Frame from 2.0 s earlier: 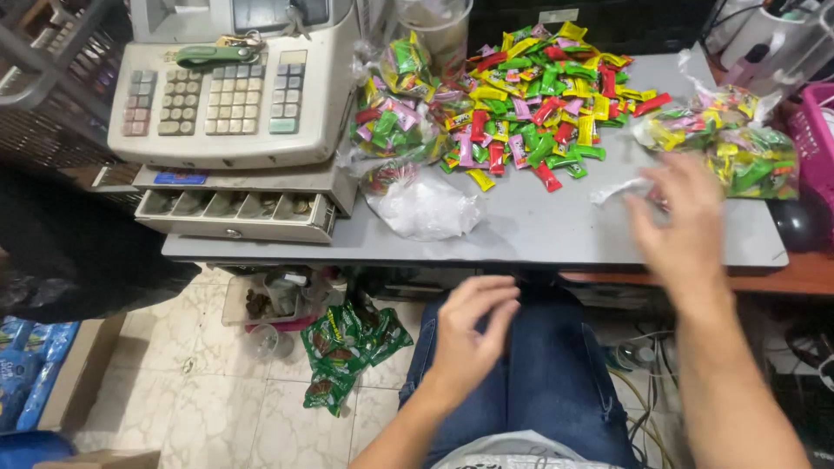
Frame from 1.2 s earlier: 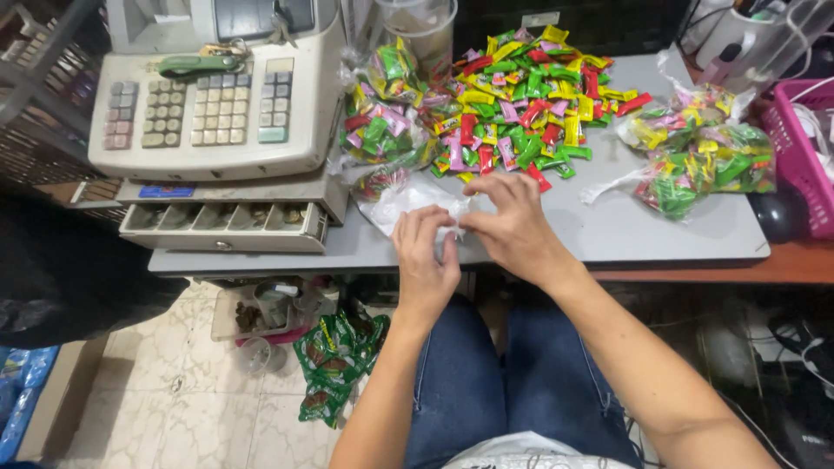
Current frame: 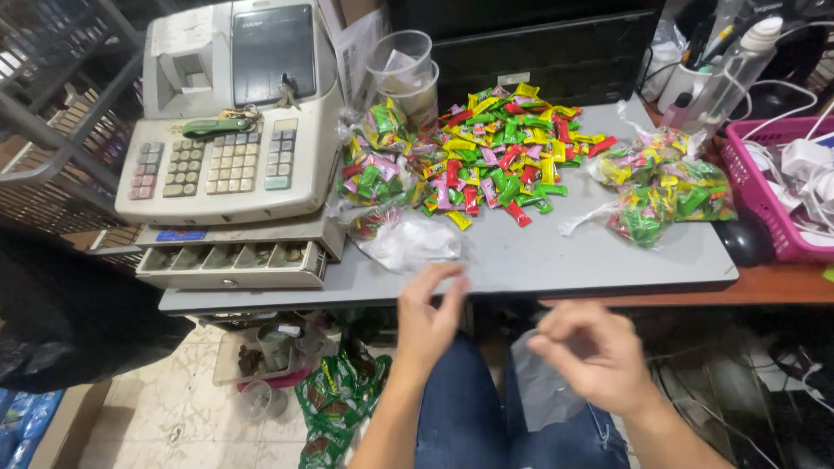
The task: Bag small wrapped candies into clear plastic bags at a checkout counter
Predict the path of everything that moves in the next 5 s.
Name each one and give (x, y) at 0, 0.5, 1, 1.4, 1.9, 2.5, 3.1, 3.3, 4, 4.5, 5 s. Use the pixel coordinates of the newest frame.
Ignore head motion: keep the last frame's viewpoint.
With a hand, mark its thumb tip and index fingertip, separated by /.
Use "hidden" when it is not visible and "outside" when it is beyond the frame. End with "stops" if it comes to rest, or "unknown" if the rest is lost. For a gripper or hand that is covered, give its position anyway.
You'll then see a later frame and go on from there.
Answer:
clear plastic bag: (545, 380) (534, 354) (533, 366) (532, 361) (537, 337) (522, 338) (468, 323) (473, 330) (517, 346) (498, 288) (515, 265)
red wrapped candy: (602, 146) (602, 146) (602, 146) (602, 146) (602, 146) (602, 146) (602, 146) (602, 146) (602, 146) (608, 127) (614, 105)
left hand: (463, 279)/(466, 271) (506, 335)/(494, 301) (524, 359)/(512, 329) (497, 352)/(490, 337) (467, 339)/(454, 319) (449, 331)/(438, 310) (534, 355)/(519, 366) (517, 344)/(506, 362) (486, 326)/(469, 344) (461, 302)/(487, 283) (499, 246)/(513, 234)
right hand: (534, 342)/(553, 335) (521, 359)/(515, 326) (531, 381)/(528, 362) (573, 379)/(598, 366) (613, 333)/(607, 306) (606, 329)/(611, 295) (513, 381)/(532, 355) (537, 355)/(560, 344) (556, 362)/(577, 348) (596, 147)/(582, 137) (598, 121)/(603, 108)

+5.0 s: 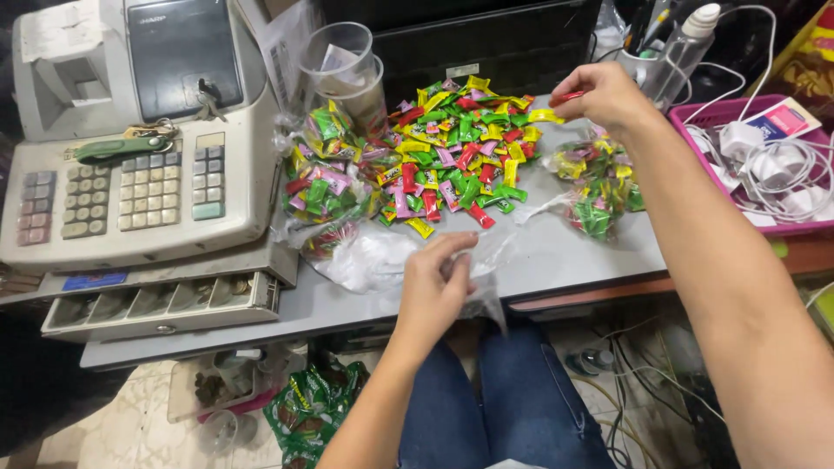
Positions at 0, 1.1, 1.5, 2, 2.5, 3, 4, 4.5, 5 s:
clear plastic bag: (486, 276) (476, 283) (471, 260) (471, 249) (491, 220) (496, 245) (484, 224) (473, 235) (478, 241)
yellow wrapped candy: (545, 116) (518, 138) (498, 142) (471, 196) hidden hidden hidden hidden hidden
green wrapped candy: hidden hidden hidden hidden hidden hidden hidden (531, 165) (499, 182)
left hand: (467, 258)/(481, 244) (485, 243)/(491, 214) (489, 223)/(476, 189) (485, 211)/(461, 173) (496, 195)/(469, 133) (488, 209)/(471, 169) (486, 199)/(462, 141) (485, 210)/(471, 167) (488, 200)/(470, 152)
right hand: (552, 113)/(556, 100) (520, 154)/(521, 139) (497, 177)/(500, 143) (496, 213)/(492, 200) (495, 188)/(501, 178) (513, 152)/(520, 139) (505, 212)/(501, 195) (527, 187)/(527, 170) (486, 197)/(483, 184)

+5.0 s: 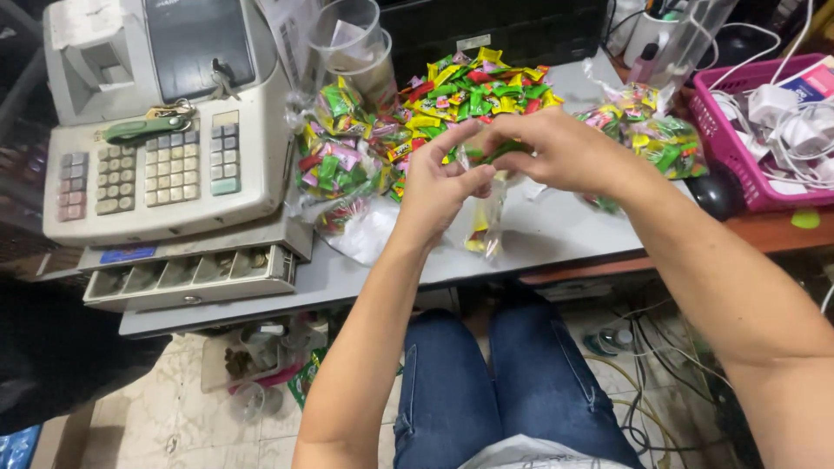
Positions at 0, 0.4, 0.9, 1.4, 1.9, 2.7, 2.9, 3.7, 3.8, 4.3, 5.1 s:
clear plastic bag: (485, 211) (485, 192) (479, 213) (471, 219) (468, 200) (468, 209) (463, 207) (465, 206) (464, 204) (466, 205) (476, 199)
green wrapped candy: (506, 150) (478, 158) hidden hidden hidden hidden hidden hidden hidden hidden hidden
left hand: (495, 169)/(476, 120) (483, 178)/(466, 128) (476, 194)/(469, 158) (481, 186)/(471, 147) (475, 176)/(464, 130) (463, 188)/(447, 142) (453, 187)/(438, 139) (460, 183)/(444, 136) (459, 183)/(445, 134) (469, 182)/(452, 133) (471, 177)/(464, 135)
right hand: (492, 165)/(489, 153) (494, 114)/(490, 93) (521, 141)/(514, 142) (461, 140)/(465, 126) (494, 201)/(494, 181) (481, 142)/(480, 122) (503, 178)/(491, 170) (520, 156)/(512, 155) (518, 147)/(510, 134) (502, 108)/(512, 73) (534, 97)/(533, 90)

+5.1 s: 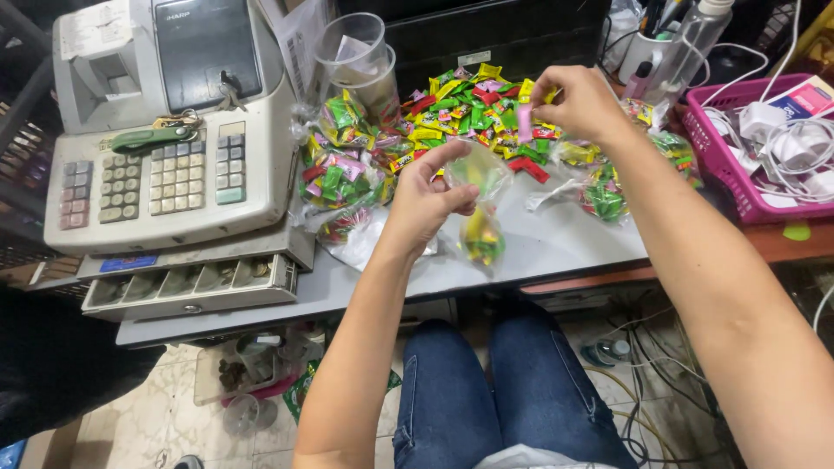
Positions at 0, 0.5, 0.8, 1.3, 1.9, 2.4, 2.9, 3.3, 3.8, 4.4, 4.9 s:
clear plastic bag: (481, 211) (476, 214) (468, 219) (466, 209) (485, 205) (466, 213) (486, 183) (495, 213) (491, 210) (480, 218) (469, 214)
red wrapped candy: hidden hidden hidden (521, 165) (544, 104) (470, 130) hidden hidden hidden hidden hidden
left hand: (476, 189)/(469, 148) (473, 188)/(458, 143) (465, 188)/(441, 142) (479, 183)/(458, 133) (493, 188)/(480, 132) (468, 187)/(448, 140) (486, 170)/(461, 107) (488, 190)/(471, 145) (477, 189)/(461, 142) (492, 190)/(466, 134) (462, 191)/(440, 140)
right hand: (536, 112)/(535, 105) (480, 157)/(490, 139) (477, 171)/(479, 161) (534, 179)/(515, 153) (533, 115)/(548, 82) (462, 144)/(451, 85) (520, 185)/(517, 166) (498, 169)/(502, 141) (503, 122)/(503, 110) (473, 159)/(473, 126) (512, 187)/(507, 172)

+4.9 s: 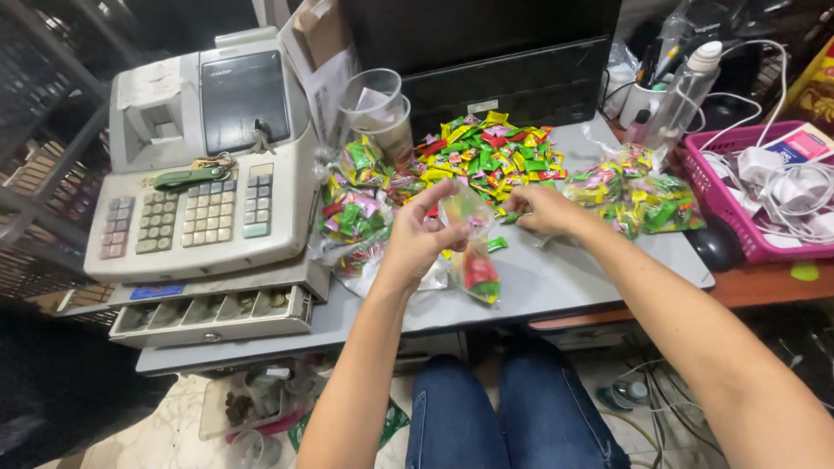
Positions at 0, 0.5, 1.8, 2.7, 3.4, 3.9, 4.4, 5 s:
clear plastic bag: (476, 250) (474, 253) (466, 252) (465, 245) (464, 252) (502, 273) (451, 301) (468, 360)
green wrapped candy: (511, 218) (502, 162) hidden hidden hidden hidden hidden hidden
left hand: (469, 229)/(449, 182) (478, 230)/(457, 184) (457, 233)/(437, 186) (455, 230)/(439, 186) (462, 227)/(441, 182) (451, 225)/(447, 202) (457, 283)/(492, 273) (479, 367)/(519, 357)
right hand: (518, 225)/(513, 211) (504, 177)/(515, 157) (525, 202)/(516, 193) (511, 164)/(502, 162) (477, 187)/(475, 178) (481, 235)/(471, 224) (483, 355)/(505, 362) (555, 374)/(522, 374)

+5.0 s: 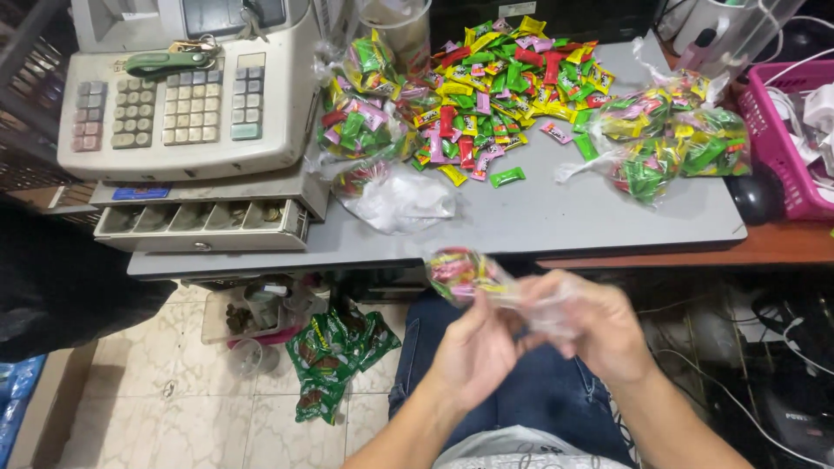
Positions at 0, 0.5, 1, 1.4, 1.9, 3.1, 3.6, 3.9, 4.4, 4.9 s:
clear plastic bag: (477, 280) (437, 319) (432, 298) (504, 376) (493, 361) (511, 334) (676, 107) (649, 116) stops
left hand: (484, 292)/(528, 286) (465, 327)/(474, 333) (468, 334)/(456, 328) (494, 342)/(500, 336) (480, 340)/(492, 327) (488, 327)/(491, 329) (474, 297)/(480, 293) (436, 250)/(440, 248) (411, 201)/(407, 189) (419, 202)/(403, 170)
right hand: (568, 304)/(530, 301) (566, 335)/(543, 365) (497, 367)/(493, 370) (509, 337)/(500, 338) (496, 334)/(508, 326) (507, 369)/(494, 299) (664, 135)/(685, 97) (477, 187)/(466, 176) (424, 204)/(424, 202) (432, 198)/(418, 175)

